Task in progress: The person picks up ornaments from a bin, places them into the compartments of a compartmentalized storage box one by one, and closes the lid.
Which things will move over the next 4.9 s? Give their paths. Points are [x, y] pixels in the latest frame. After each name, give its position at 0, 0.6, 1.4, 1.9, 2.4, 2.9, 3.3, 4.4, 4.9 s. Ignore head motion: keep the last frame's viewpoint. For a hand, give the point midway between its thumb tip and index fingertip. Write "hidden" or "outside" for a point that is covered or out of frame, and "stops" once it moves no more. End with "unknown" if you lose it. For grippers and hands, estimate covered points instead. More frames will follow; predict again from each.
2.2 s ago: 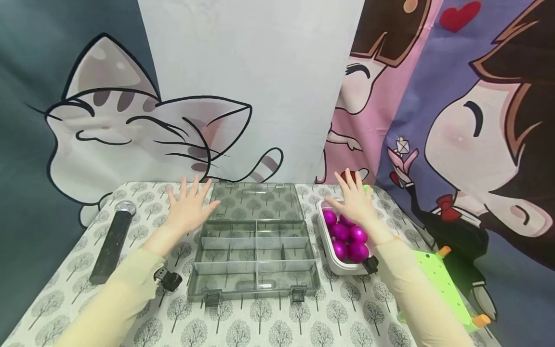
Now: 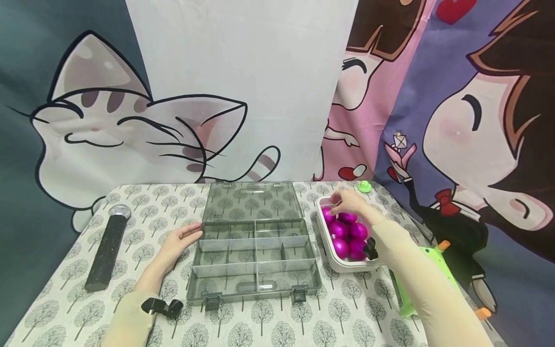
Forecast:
shiny magenta ball ornament: [328, 215] [327, 214] [327, 213] [326, 213] [328, 212] [332, 202] [337, 189] [255, 190] [231, 214]
right hand: [329, 208] [328, 213] [327, 217] [327, 217] [329, 214] [333, 201] [339, 188] [257, 191] [232, 213]

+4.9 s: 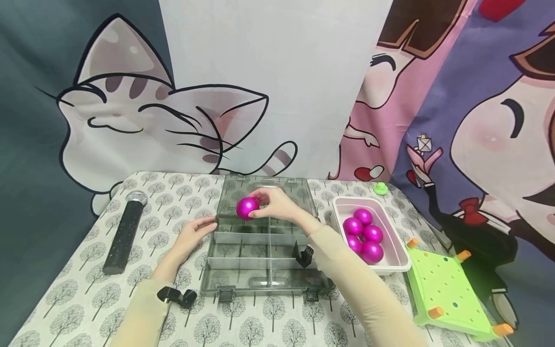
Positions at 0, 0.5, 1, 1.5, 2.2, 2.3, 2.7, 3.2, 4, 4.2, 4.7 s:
shiny magenta ball ornament: [248, 208] [245, 220] [244, 222] [244, 224] [244, 225] [244, 224] [246, 227] [255, 229] stops
right hand: [248, 207] [244, 219] [243, 221] [243, 224] [243, 224] [243, 224] [242, 223] [254, 199] [340, 184] [354, 195] [365, 206]

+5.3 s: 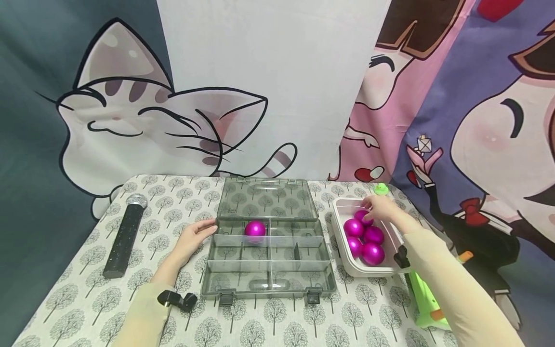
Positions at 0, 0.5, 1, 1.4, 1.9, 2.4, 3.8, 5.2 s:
shiny magenta ball ornament: [363, 218] [363, 217] [363, 217] [363, 218] [364, 217] [367, 213] [349, 185] [296, 217]
right hand: [364, 214] [364, 217] [364, 219] [362, 223] [364, 220] [366, 213] [349, 184] [295, 219]

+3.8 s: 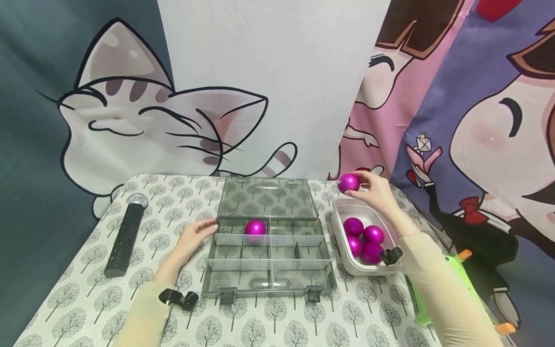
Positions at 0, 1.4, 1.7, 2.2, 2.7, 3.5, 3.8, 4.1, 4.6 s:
shiny magenta ball ornament: [349, 184] [296, 217] [295, 222] [295, 223] [293, 226] [284, 229] stops
right hand: [349, 183] [295, 218] [294, 223] [293, 226] [293, 228] [298, 217] [314, 200] [331, 195] [347, 201]

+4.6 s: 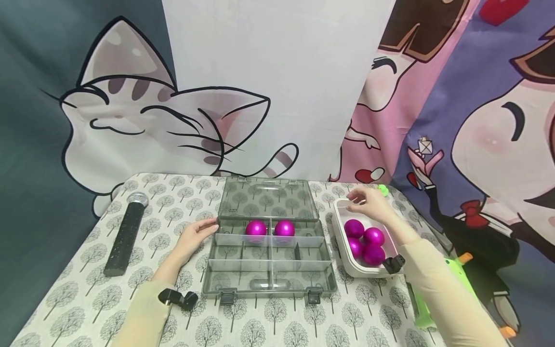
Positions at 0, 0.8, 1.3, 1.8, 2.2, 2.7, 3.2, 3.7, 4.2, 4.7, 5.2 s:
shiny magenta ball ornament: [354, 229] [354, 229] [354, 229] [353, 229] [352, 227] [353, 224] [356, 211] [355, 198] [338, 182] [304, 177] [266, 183]
right hand: [348, 203] [357, 212] [352, 222] [351, 229] [351, 230] [351, 224] [353, 211] [353, 196] [337, 182] [303, 176] [264, 183]

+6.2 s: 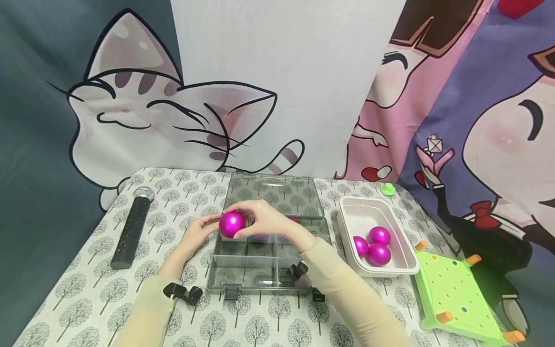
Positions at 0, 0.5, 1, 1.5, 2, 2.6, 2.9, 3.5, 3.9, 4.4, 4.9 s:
shiny magenta ball ornament: [232, 225] [235, 238] [235, 241] [235, 243] [230, 247] stops
right hand: [228, 226] [229, 240] [230, 244] [230, 246] [229, 245] [240, 228] [261, 209] [329, 186] [358, 195] [369, 209] [372, 224]

